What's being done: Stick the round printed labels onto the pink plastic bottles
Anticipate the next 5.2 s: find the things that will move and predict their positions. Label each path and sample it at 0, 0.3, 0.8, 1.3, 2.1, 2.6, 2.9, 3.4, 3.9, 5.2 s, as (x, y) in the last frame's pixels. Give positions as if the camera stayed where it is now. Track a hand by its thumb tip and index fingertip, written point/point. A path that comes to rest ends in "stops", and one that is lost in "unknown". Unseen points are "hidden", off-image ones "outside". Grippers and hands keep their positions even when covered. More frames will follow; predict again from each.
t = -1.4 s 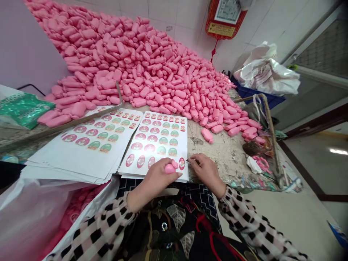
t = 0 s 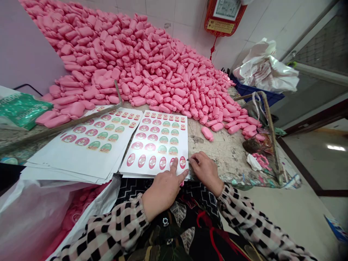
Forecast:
pink plastic bottle: (181, 183) (182, 183) (182, 183) (182, 183) (182, 183) (176, 182) (171, 169) (172, 164) (173, 165) hidden
oval pink printed label: (183, 162) (183, 162) (183, 162) (183, 162) (183, 161) (192, 155) (177, 161) (174, 165) (174, 166) hidden
left hand: (177, 185)/(188, 170) (179, 186)/(188, 170) (178, 185)/(188, 170) (178, 185)/(188, 170) (179, 184)/(190, 167) (181, 188)/(187, 168) (170, 151)/(178, 153) (169, 148)/(177, 145) (182, 163)/(178, 148) unknown
right hand: (192, 159)/(192, 161) (190, 160)/(190, 162) (189, 159)/(189, 162) (189, 160)/(190, 163) (187, 159)/(189, 163) (195, 154)/(199, 157) (182, 160)/(187, 162) (179, 164)/(182, 166) (180, 166)/(182, 168) (207, 138)/(210, 135)

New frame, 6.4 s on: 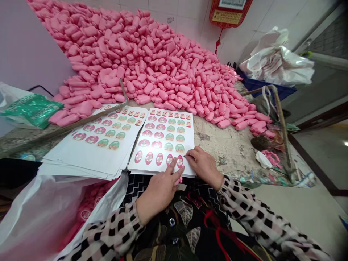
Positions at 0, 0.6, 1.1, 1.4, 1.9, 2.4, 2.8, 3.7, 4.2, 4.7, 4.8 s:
pink plastic bottle: (177, 181) hidden hidden hidden hidden (161, 175) (171, 163) (166, 169) hidden hidden hidden
oval pink printed label: (180, 161) (180, 161) (180, 161) (180, 162) (182, 154) (182, 156) (172, 164) (166, 171) hidden hidden hidden
left hand: (176, 183)/(184, 169) (173, 182)/(185, 170) (173, 184)/(186, 167) (174, 183)/(187, 168) (174, 183)/(186, 170) (162, 160)/(171, 154) (165, 146)/(176, 145) (172, 159)/(172, 149) unknown
right hand: (188, 156)/(187, 157) (188, 160)/(187, 161) (186, 160)/(186, 163) (183, 159)/(187, 162) (185, 152)/(191, 155) (187, 155)/(192, 158) (178, 163)/(182, 165) (178, 169)/(181, 169) (237, 118)/(234, 117) (216, 122)/(214, 116) (198, 120)/(194, 113)

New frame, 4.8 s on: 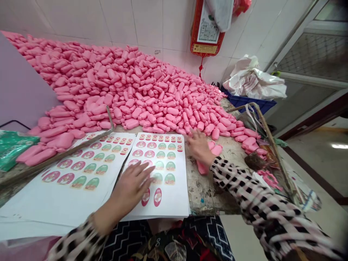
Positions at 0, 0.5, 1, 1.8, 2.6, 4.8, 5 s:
L-shaped metal rod: (269, 136) (269, 136) (269, 136) (269, 136) (268, 139) hidden (240, 124)
left hand: (151, 182)/(154, 168) (168, 172)/(168, 156) stops
right hand: (187, 144)/(184, 136) (153, 117)/(151, 115) (177, 125)/(176, 123) (225, 145)/(218, 142) (283, 181)/(287, 179) unknown

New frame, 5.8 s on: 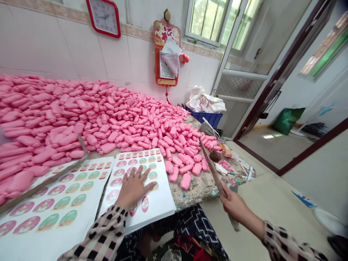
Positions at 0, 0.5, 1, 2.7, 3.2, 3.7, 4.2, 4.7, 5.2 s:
L-shaped metal rod: (212, 167) (214, 180) (215, 182) hidden hidden (201, 154) (208, 165) (210, 170) (216, 158)
right hand: (223, 199)/(218, 183) (228, 228)/(226, 205) (227, 236)/(226, 215) unknown

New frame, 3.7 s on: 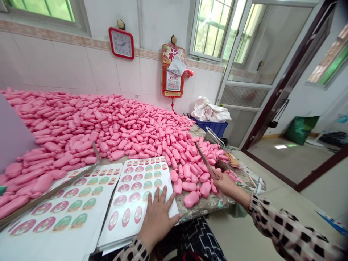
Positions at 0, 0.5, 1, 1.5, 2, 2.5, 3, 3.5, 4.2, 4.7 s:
pink plastic bottle: hidden hidden (220, 190) (220, 190) (220, 190) (220, 190) (220, 190) (214, 185) (202, 186) (143, 211)
L-shaped metal rod: (206, 162) (213, 175) (215, 180) (222, 168) (234, 154) (228, 153) stops
stack of printed label sheets: (139, 195) (139, 195) (139, 195) (139, 195) (139, 195) (139, 195) (139, 195) (139, 195) (139, 195) (146, 190)
left hand: (181, 215)/(176, 193) (180, 214)/(176, 193) (201, 206)/(201, 191) (196, 204)/(194, 187) (194, 204)/(192, 189) (191, 204)/(192, 192) (189, 198)/(190, 192) (189, 200)/(192, 192) (179, 203)/(177, 191) (145, 195)/(147, 193)
right hand: (218, 186)/(208, 176) (225, 207)/(219, 188) (235, 228)/(228, 203) (243, 215)/(239, 196) (260, 176)/(251, 165) (247, 173)/(244, 163) (211, 195)/(213, 180) (213, 190)/(214, 179) (204, 190)/(203, 184) (178, 193)/(174, 198)

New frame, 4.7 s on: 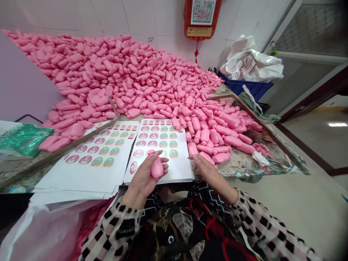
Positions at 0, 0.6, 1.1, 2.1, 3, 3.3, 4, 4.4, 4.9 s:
pink plastic bottle: (157, 167) (114, 182) (158, 172) (158, 172) (158, 171) (157, 171) (156, 169) (144, 172) (153, 173)
oval pink printed label: (164, 166) (164, 166) (164, 166) (164, 166) (164, 166) (163, 168) (164, 165) (161, 166) (155, 176)
left hand: (158, 154)/(160, 152) (114, 168)/(121, 166) (161, 175)/(161, 163) (161, 176)/(161, 162) (162, 177)/(162, 161) (160, 178)/(164, 161) (160, 179)/(159, 157) (138, 156)/(155, 159) (145, 155)/(162, 159)
right hand: (194, 157)/(188, 160) (174, 165)/(173, 163) (172, 162)/(172, 161) (171, 165)/(171, 166) (170, 163)/(171, 164) (167, 165)/(171, 166) (169, 163)/(171, 165) (166, 164)/(170, 165) (159, 172)/(164, 174)

